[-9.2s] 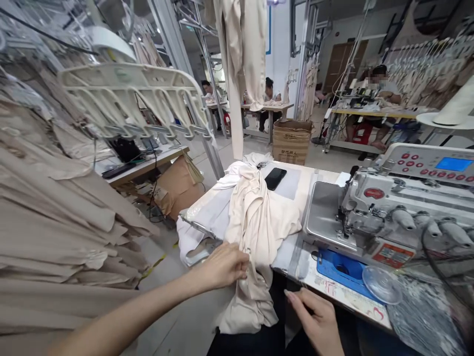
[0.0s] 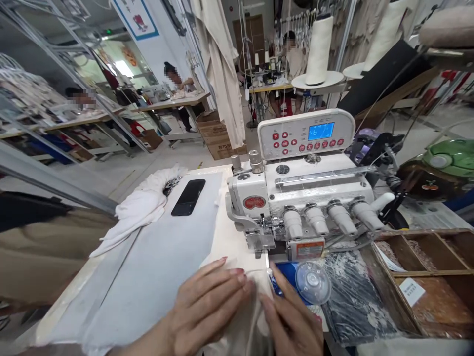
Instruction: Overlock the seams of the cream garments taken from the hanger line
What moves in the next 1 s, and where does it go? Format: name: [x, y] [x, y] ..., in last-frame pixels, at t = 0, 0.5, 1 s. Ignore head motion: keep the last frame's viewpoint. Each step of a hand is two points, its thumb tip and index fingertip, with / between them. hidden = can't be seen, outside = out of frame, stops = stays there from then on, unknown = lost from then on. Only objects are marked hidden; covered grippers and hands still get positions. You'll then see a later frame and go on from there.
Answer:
cream garment: [246, 324] [233, 312] [176, 300]
right hand: [265, 301]/[253, 294] [261, 295]/[253, 298] [248, 313]/[264, 353]

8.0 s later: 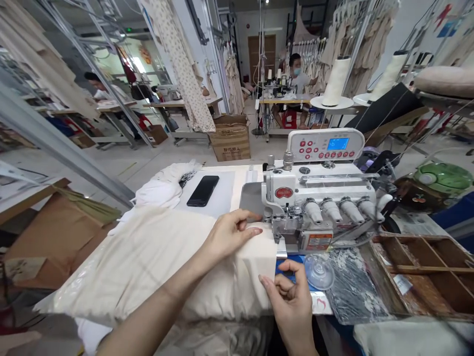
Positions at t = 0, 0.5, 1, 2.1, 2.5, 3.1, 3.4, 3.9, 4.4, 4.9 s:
cream garment: [170, 257] [176, 262] [182, 264] [176, 274] stops
small white label: hidden hidden hidden outside [249, 299] [248, 331] [255, 321] [255, 317] [266, 309] [273, 292]
left hand: [258, 227]/[259, 220] [262, 242]/[262, 238] [260, 257]/[276, 241] outside/[46, 155] [230, 321]/[246, 315] [257, 323]/[260, 322] [247, 322]/[258, 319] [258, 318]/[261, 320] [270, 313]/[262, 308] [272, 286]/[258, 277]
right hand: [265, 275]/[275, 272] [259, 286]/[264, 313] [271, 289]/[274, 317] unknown

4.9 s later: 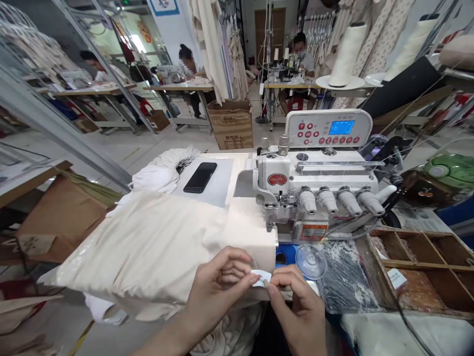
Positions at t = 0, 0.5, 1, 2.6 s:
small white label: [260, 279] [266, 233] hidden hidden
left hand: [259, 272]/[247, 263] [264, 228]/[254, 213] [255, 209]/[253, 203] [245, 251]/[258, 243]
right hand: [270, 279]/[266, 289] [290, 251]/[269, 238] [286, 250]/[282, 240] [256, 287]/[258, 307]

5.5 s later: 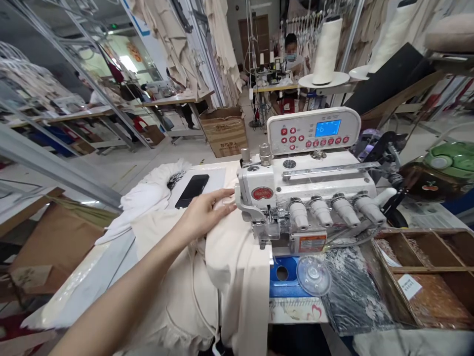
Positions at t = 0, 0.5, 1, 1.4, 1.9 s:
cream garment: [204, 277] [202, 267] [201, 257] [186, 248] [178, 254]
left hand: [238, 205]/[236, 196] [224, 133]/[216, 130] [246, 228]/[255, 220] [236, 218]/[247, 226] [237, 266]/[256, 265]

